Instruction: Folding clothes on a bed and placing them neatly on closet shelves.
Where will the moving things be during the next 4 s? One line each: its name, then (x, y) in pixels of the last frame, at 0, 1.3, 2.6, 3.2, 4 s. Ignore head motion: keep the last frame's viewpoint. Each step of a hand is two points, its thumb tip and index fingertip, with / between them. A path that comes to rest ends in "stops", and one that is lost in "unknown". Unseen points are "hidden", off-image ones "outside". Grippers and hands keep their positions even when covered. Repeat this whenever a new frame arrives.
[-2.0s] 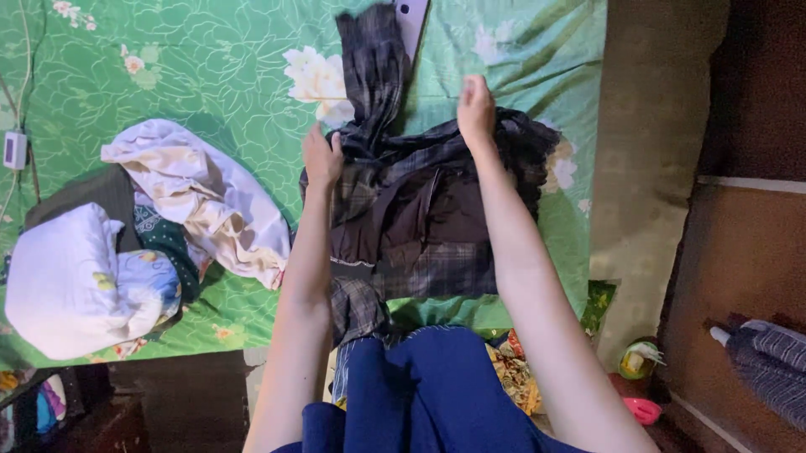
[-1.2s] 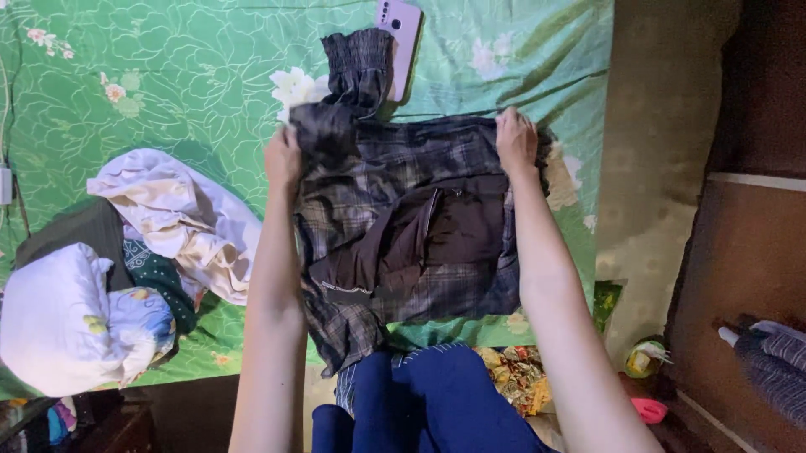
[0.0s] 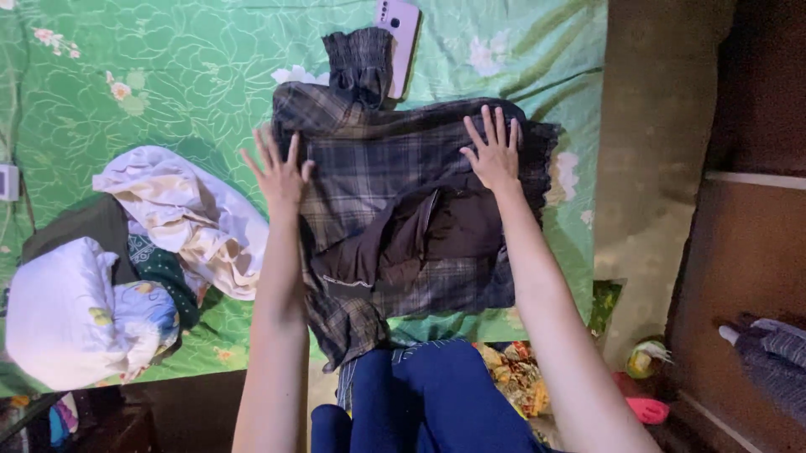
left hand: (313, 162)/(296, 136) (305, 212)/(311, 216) (309, 236)/(310, 230) (313, 241)/(317, 224) (331, 236)/(320, 230)
right hand: (459, 147)/(464, 116) (393, 197)/(391, 203) (440, 225)/(455, 200) (440, 228)/(456, 201) (410, 205)/(421, 193)

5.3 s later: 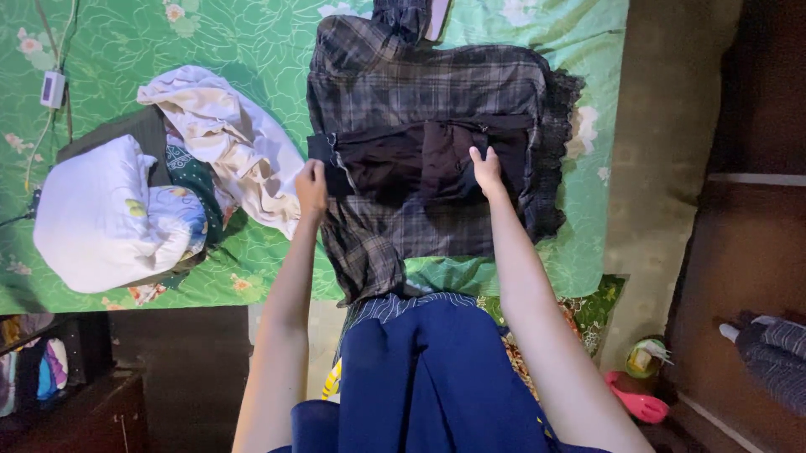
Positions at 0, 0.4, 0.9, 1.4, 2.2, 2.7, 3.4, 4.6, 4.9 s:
left hand: (320, 162)/(325, 165) (310, 146)/(310, 152) (322, 151)/(323, 156) (318, 145)/(315, 149) (318, 151)/(311, 153) (286, 148)/(293, 154) (387, 167)/(379, 139) (382, 167)/(371, 142) (382, 167)/(371, 142)
right hand: (473, 146)/(490, 146) (473, 149)/(490, 149) (475, 149)/(491, 149) (477, 152)/(489, 148) (480, 146)/(491, 144) (375, 133)/(377, 133) (427, 172)/(434, 139) (459, 146)/(483, 121) (394, 165)/(405, 131)

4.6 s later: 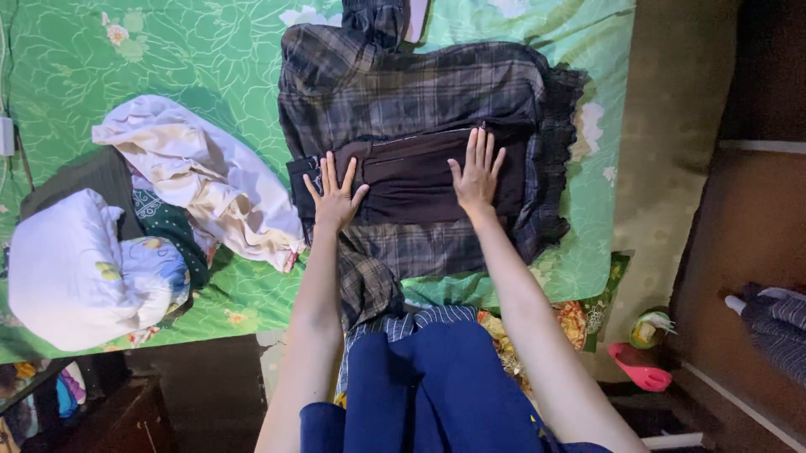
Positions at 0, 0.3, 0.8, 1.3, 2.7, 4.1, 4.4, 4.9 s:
dark plaid shirt with brown inner panel: (423, 164) (423, 164) (423, 164) (423, 164) (428, 173) (428, 193) (436, 185) (434, 190)
left hand: (367, 186)/(353, 159) (367, 187)/(353, 159) (366, 188)/(352, 160) (390, 191)/(380, 159) (289, 85)/(283, 82) (357, 187)/(333, 163) stops
right hand: (447, 159)/(472, 130) (379, 186)/(388, 147) (449, 169)/(466, 137) (410, 196)/(411, 161) (522, 94)/(527, 84) (408, 105)/(405, 100) (370, 65)/(394, 39) (423, 99)/(422, 95)

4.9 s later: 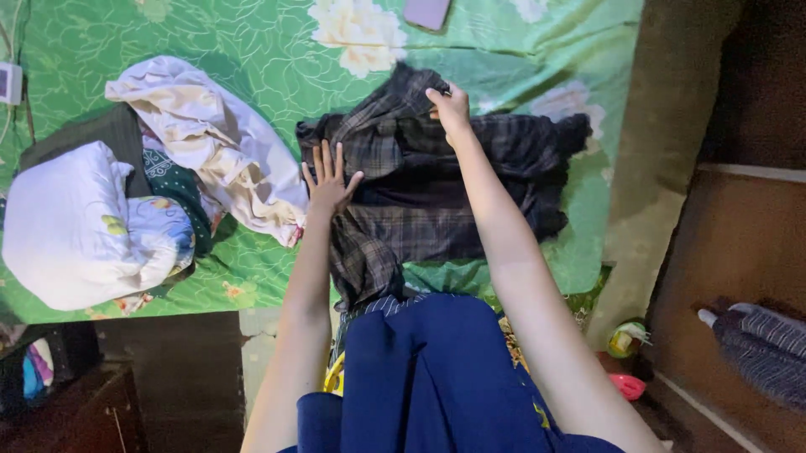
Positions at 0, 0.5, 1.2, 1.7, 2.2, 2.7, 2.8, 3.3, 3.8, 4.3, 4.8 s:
left hand: (362, 175)/(336, 144) (325, 182)/(319, 174) (319, 202)/(321, 194) (341, 181)/(330, 171) (370, 183)/(363, 156) (387, 190)/(383, 158) (384, 188)/(378, 156) (386, 196)/(381, 165) (353, 207)/(335, 180) (326, 233)/(304, 230) (330, 259)/(323, 261)
right hand: (430, 91)/(429, 88) (454, 124)/(458, 126) (474, 150)/(474, 167) (480, 135)/(493, 123) (446, 152)/(468, 127) (471, 173)/(490, 143) (481, 167)/(506, 143) (413, 191)/(416, 159) (482, 193)/(509, 172) (503, 224)/(526, 213) (518, 222)/(520, 232)

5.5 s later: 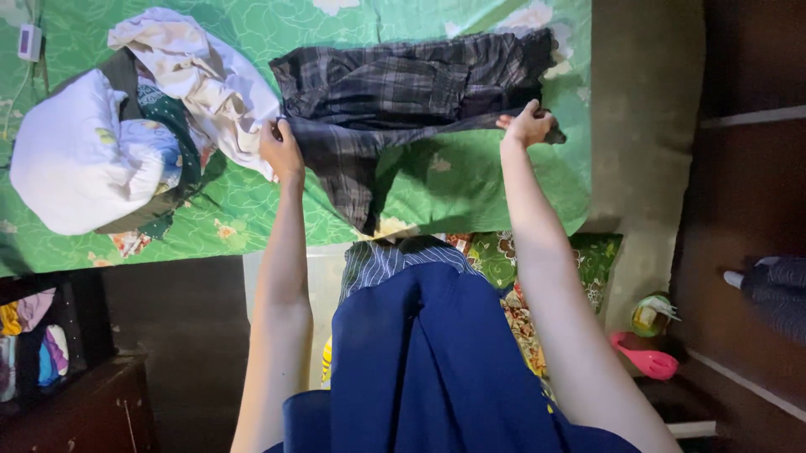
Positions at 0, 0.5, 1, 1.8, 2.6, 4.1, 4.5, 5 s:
dark plaid shirt with brown inner panel: (413, 98) (412, 93) (415, 87) (410, 81) stops
left hand: (283, 120)/(285, 124) (282, 86)/(282, 95) (327, 150)/(326, 167) (334, 94)/(323, 90) (309, 106)/(312, 99) (354, 109)/(347, 75) (351, 108)/(335, 79) (354, 114)/(337, 85)
right hand: (538, 98)/(536, 110) (524, 66)/(523, 77) (519, 85)/(510, 88) (525, 104)/(520, 105) (431, 95)/(434, 59) (452, 55)/(458, 52) (369, 101)/(372, 63) (440, 68)/(471, 44)

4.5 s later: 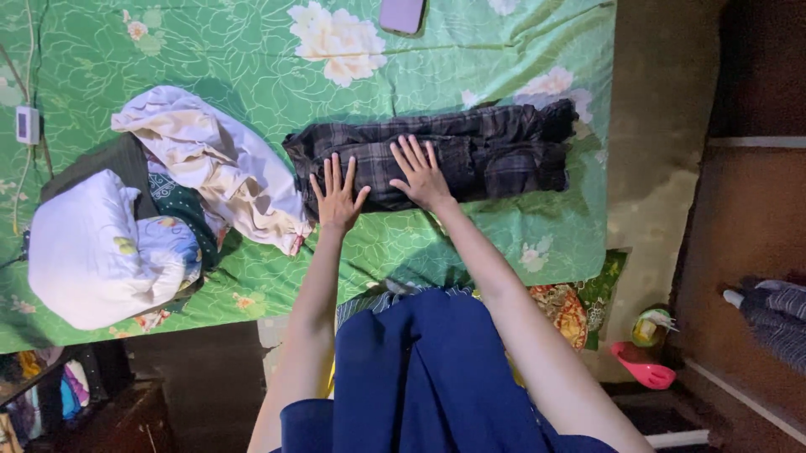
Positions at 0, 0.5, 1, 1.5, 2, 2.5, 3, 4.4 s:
left hand: (369, 188)/(353, 159) (372, 187)/(353, 157) (371, 187)/(353, 158) (369, 187)/(354, 158) (386, 182)/(372, 155) (387, 183)/(370, 156) (387, 183)/(369, 157) (368, 198)/(343, 174)
right hand: (388, 181)/(391, 144) (458, 144)/(490, 122) (396, 189)/(395, 151) (474, 146)/(500, 119) (497, 144)/(513, 114) (517, 124)/(542, 116) (541, 123)/(582, 112) (521, 140)/(560, 140)

